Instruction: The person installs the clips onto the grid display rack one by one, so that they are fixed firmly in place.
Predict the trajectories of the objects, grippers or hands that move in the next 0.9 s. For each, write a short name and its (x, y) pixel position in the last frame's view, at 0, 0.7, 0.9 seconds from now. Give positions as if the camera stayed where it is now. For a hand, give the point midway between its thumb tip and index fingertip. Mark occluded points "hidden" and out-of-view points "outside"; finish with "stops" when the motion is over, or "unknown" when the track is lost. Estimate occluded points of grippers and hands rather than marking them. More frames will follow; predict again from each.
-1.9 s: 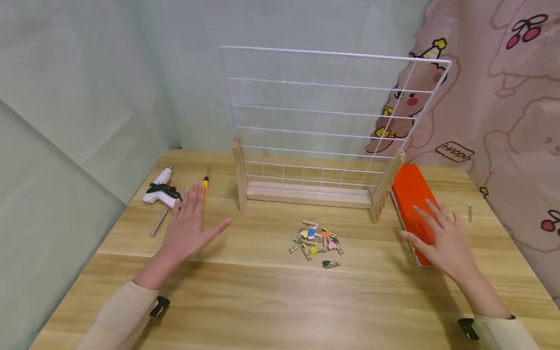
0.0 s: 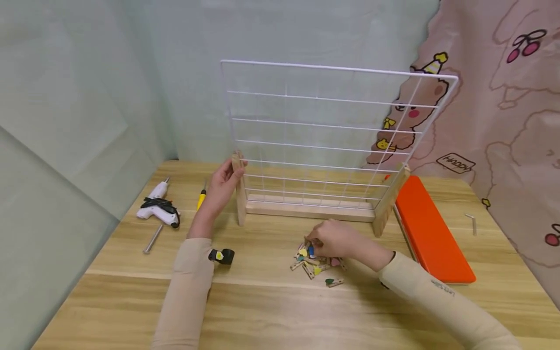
white heart wooden clip: (309, 242) (305, 193) (280, 154)
right hand: (304, 247) (291, 195) (271, 163)

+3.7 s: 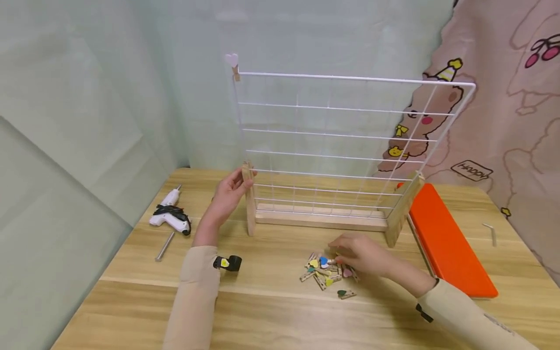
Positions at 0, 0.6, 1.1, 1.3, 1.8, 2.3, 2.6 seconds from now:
yellow heart wooden clip: hidden (339, 256) (341, 256) (344, 256) (347, 257) (317, 221) (270, 153)
right hand: (321, 253) (328, 255) (331, 257) (331, 256) (339, 261) (303, 224) (263, 164)

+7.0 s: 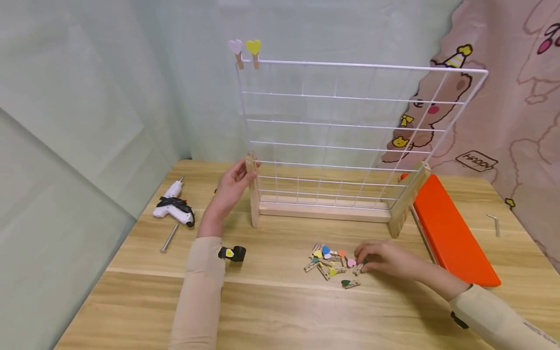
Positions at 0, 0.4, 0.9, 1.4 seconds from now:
green heart wooden clip: (360, 268) (365, 255) (318, 188) (281, 64)
right hand: (351, 269) (354, 259) (312, 188) (274, 59)

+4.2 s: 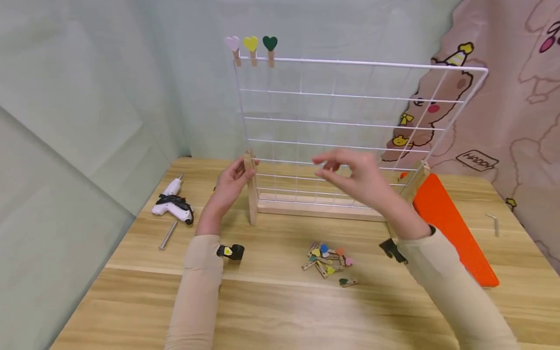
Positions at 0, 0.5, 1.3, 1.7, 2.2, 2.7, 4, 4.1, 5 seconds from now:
pink heart wooden clip: (348, 261) (348, 261) (347, 258) (349, 259) (350, 258) (345, 206) (295, 41) (294, 45) (287, 54)

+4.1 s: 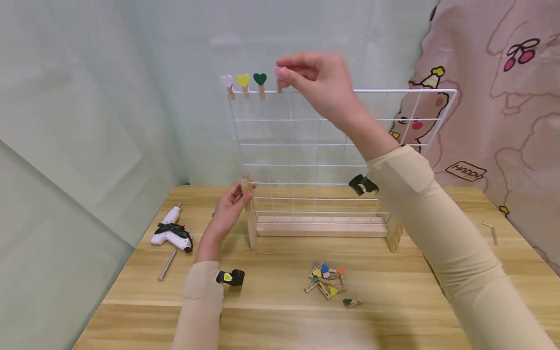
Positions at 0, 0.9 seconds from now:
right hand: (266, 67) (262, 78)

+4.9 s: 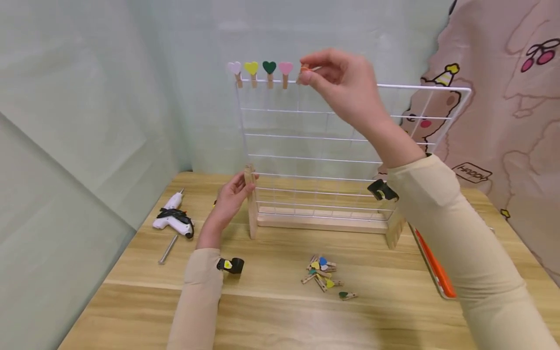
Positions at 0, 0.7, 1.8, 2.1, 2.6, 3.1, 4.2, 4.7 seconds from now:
green heart wooden clip: (347, 295) (347, 295) (347, 295) (347, 295) (347, 295) (347, 294) (341, 263) (323, 147)

